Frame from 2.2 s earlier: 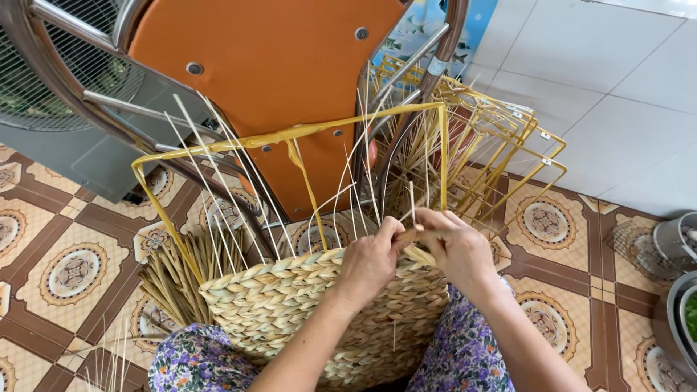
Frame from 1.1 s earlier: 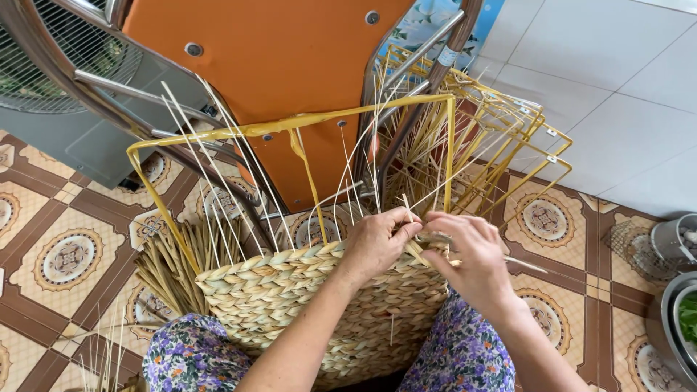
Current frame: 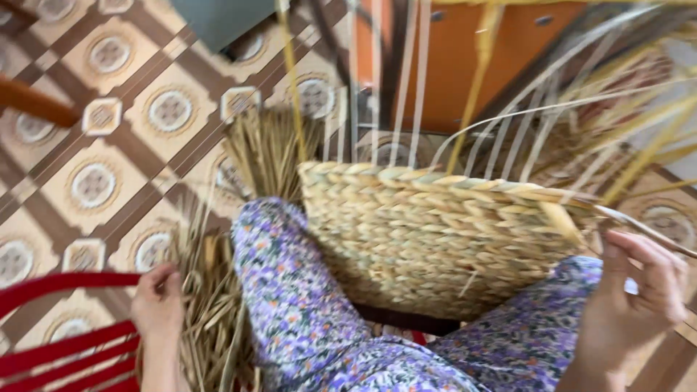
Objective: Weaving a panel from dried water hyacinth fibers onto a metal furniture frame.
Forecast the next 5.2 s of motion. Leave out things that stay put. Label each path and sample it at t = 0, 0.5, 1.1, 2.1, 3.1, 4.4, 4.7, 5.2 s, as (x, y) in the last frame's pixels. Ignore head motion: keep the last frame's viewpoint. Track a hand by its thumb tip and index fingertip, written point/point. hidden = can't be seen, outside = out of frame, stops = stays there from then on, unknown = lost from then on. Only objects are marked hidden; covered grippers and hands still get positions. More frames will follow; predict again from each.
thin brown water hyacinth strand: (621, 218) (621, 218) (621, 218) (621, 218) (657, 282) (631, 254) hidden hidden
long tan water hyacinth strand: hidden hidden (169, 138) (451, 239) (661, 279) outside (628, 185) (575, 317)
slender tan water hyacinth strip: hidden hidden hidden (386, 256) (594, 366) stops
left hand: (173, 275)/(167, 268) (225, 257)/(205, 260) (156, 108)/(154, 98) (469, 220)/(471, 213) (544, 218)/(544, 201) (557, 223)/(555, 222) (544, 211)/(535, 209) (545, 204)/(539, 207)
right hand: (613, 242)/(617, 237) (588, 257)/(588, 252) (559, 246)/(555, 239) (518, 230)/(518, 222) (585, 240)/(592, 224) (631, 215)/(635, 206) (573, 216)/(579, 223) (607, 216)/(586, 204)

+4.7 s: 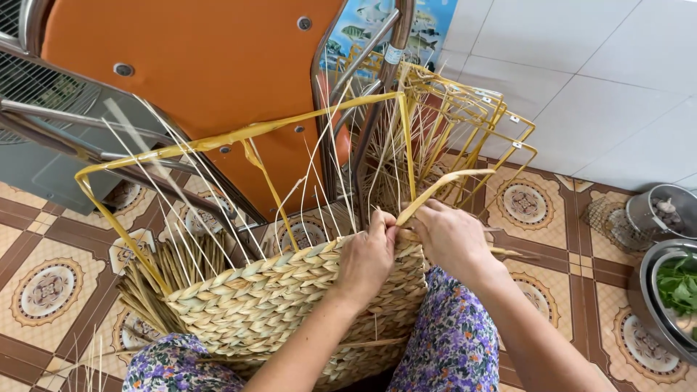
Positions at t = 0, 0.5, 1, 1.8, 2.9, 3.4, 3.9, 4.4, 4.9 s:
long tan water hyacinth strand: (436, 187) (450, 300) (454, 291) (472, 170) (503, 116) (362, 186) (476, 209) (366, 297) (405, 297)
left hand: (395, 228)/(391, 228) (396, 221)/(396, 225) (388, 225)/(387, 219) (412, 225)/(406, 223) (399, 211)/(390, 213) (406, 223)/(409, 220) (397, 218)/(397, 207) (415, 227)/(419, 221) (410, 220)/(410, 214)
right hand: (417, 223)/(424, 226) (427, 216)/(414, 212) (439, 223)/(438, 217) (437, 220)/(436, 203) (418, 194)/(410, 177) (434, 206)/(426, 187) (513, 191)/(503, 191) (427, 242)/(422, 219) (419, 219)/(416, 209)

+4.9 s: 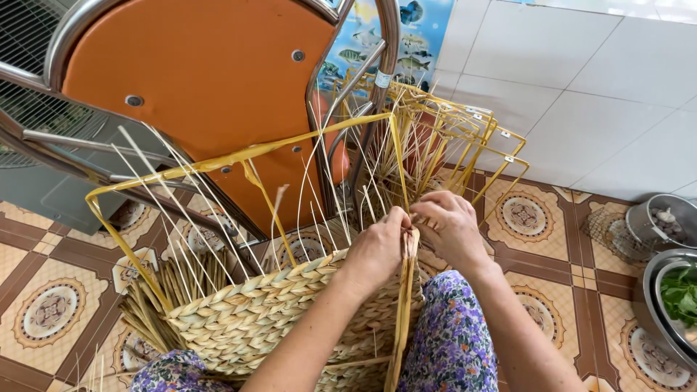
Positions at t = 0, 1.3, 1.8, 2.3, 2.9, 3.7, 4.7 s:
long tan water hyacinth strand: (403, 305) (374, 307) (435, 287) (287, 272) (290, 275) (285, 291) (366, 258)
left hand: (404, 228)/(404, 222) (379, 242)/(378, 237) (399, 232)/(394, 239) (367, 244)/(341, 205) (409, 267)/(378, 240) (373, 244)/(372, 234) (357, 243)/(350, 250)
right hand: (414, 227)/(410, 218) (403, 233)/(400, 218) (414, 223)/(407, 213) (401, 229)/(390, 217) (396, 216)/(402, 209) (389, 220)/(392, 215) (385, 224)/(387, 218)

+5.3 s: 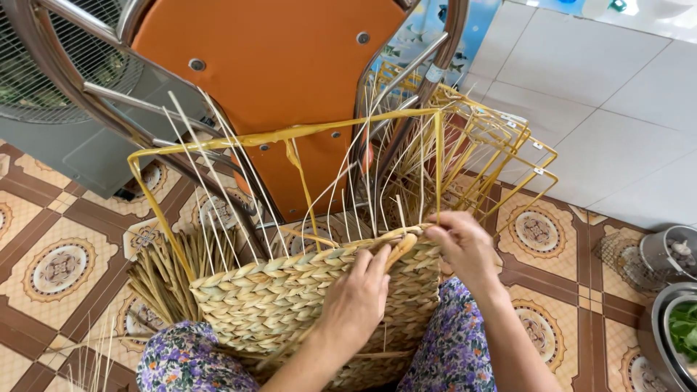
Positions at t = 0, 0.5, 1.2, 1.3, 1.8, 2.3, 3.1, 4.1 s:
long tan water hyacinth strand: (394, 254) (385, 291) (370, 284) (371, 278) (360, 296) stops
slender tan water hyacinth strip: (365, 355) (365, 355) (365, 355) (365, 355) (326, 335) (268, 348) outside (344, 263)
thick pale water hyacinth strand: hidden hidden hidden hidden hidden hidden outside (243, 363)
left hand: (384, 281)/(384, 248) (392, 245)/(389, 220) (314, 264)/(309, 236) (260, 294)/(256, 277) (308, 338)/(306, 330) (186, 379)/(195, 351) (98, 366)/(111, 355) (345, 288)/(351, 258)
right hand: (427, 233)/(425, 226) (409, 224)/(411, 219) (412, 208)/(416, 207) (417, 211)/(416, 201) (382, 343)/(382, 320) (361, 346)/(360, 337) outside/(361, 389) (376, 275)/(370, 261)

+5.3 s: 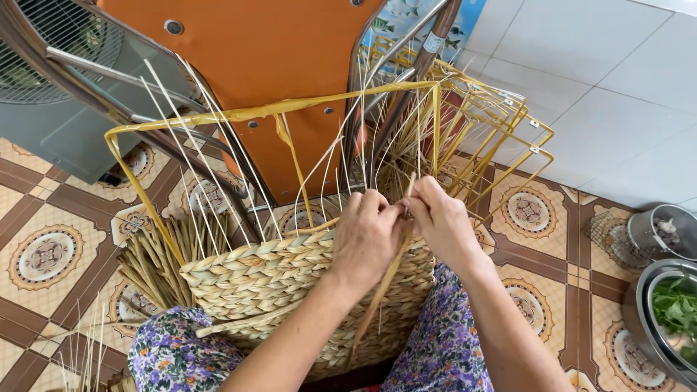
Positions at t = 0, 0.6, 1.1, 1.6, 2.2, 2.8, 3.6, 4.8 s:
long tan water hyacinth strand: (381, 289) (361, 266) (366, 265) hidden hidden hidden hidden hidden
thick pale water hyacinth strand: (283, 311) (321, 304) (329, 298) (351, 297) (288, 337) (285, 292) (281, 241) (255, 270)
left hand: (407, 224)/(398, 211) (385, 198)/(369, 188) (379, 186)/(384, 200) (364, 231)/(353, 217) (394, 256)/(373, 228) (354, 224)/(361, 215) (362, 230)/(361, 233) (358, 238)/(345, 220)
right hand: (410, 199)/(414, 196) (387, 215)/(391, 204) (403, 200)/(397, 194) (387, 211)/(383, 201) (388, 203)/(389, 195) (393, 202)/(392, 199) (378, 210)/(382, 202) (373, 223)/(364, 212)

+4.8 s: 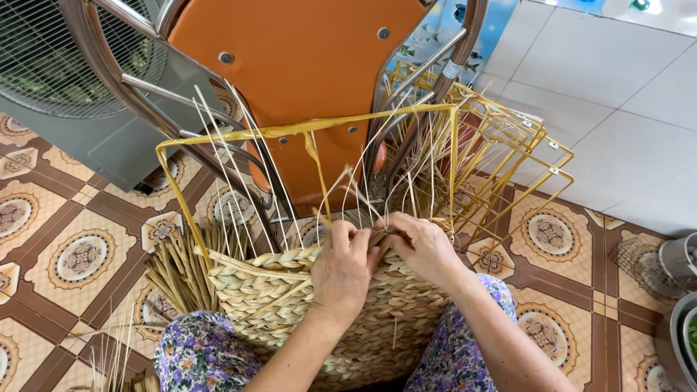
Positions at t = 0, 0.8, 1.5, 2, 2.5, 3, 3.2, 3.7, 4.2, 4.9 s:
thick pale water hyacinth strand: (278, 274) (257, 269) (292, 291) (306, 276) (276, 317) (309, 244) (363, 299) (263, 260) (264, 269) (280, 297)
left hand: (377, 250)/(365, 232) (354, 254)/(356, 246) (397, 260)/(401, 255) (354, 269)/(359, 248) (335, 248)/(338, 262) (365, 229)/(375, 235) (369, 263)/(375, 255) (319, 256)/(316, 250) (338, 265)/(338, 249) (363, 227)/(355, 231)
right hand: (391, 236)/(384, 225) (383, 241)/(380, 222) (385, 230)/(379, 219) (379, 225)/(380, 216) (362, 246)/(360, 231) (381, 234)/(382, 231) (378, 232)/(370, 226) (365, 238)/(361, 228) (372, 235)/(370, 231) (374, 230)/(372, 224)

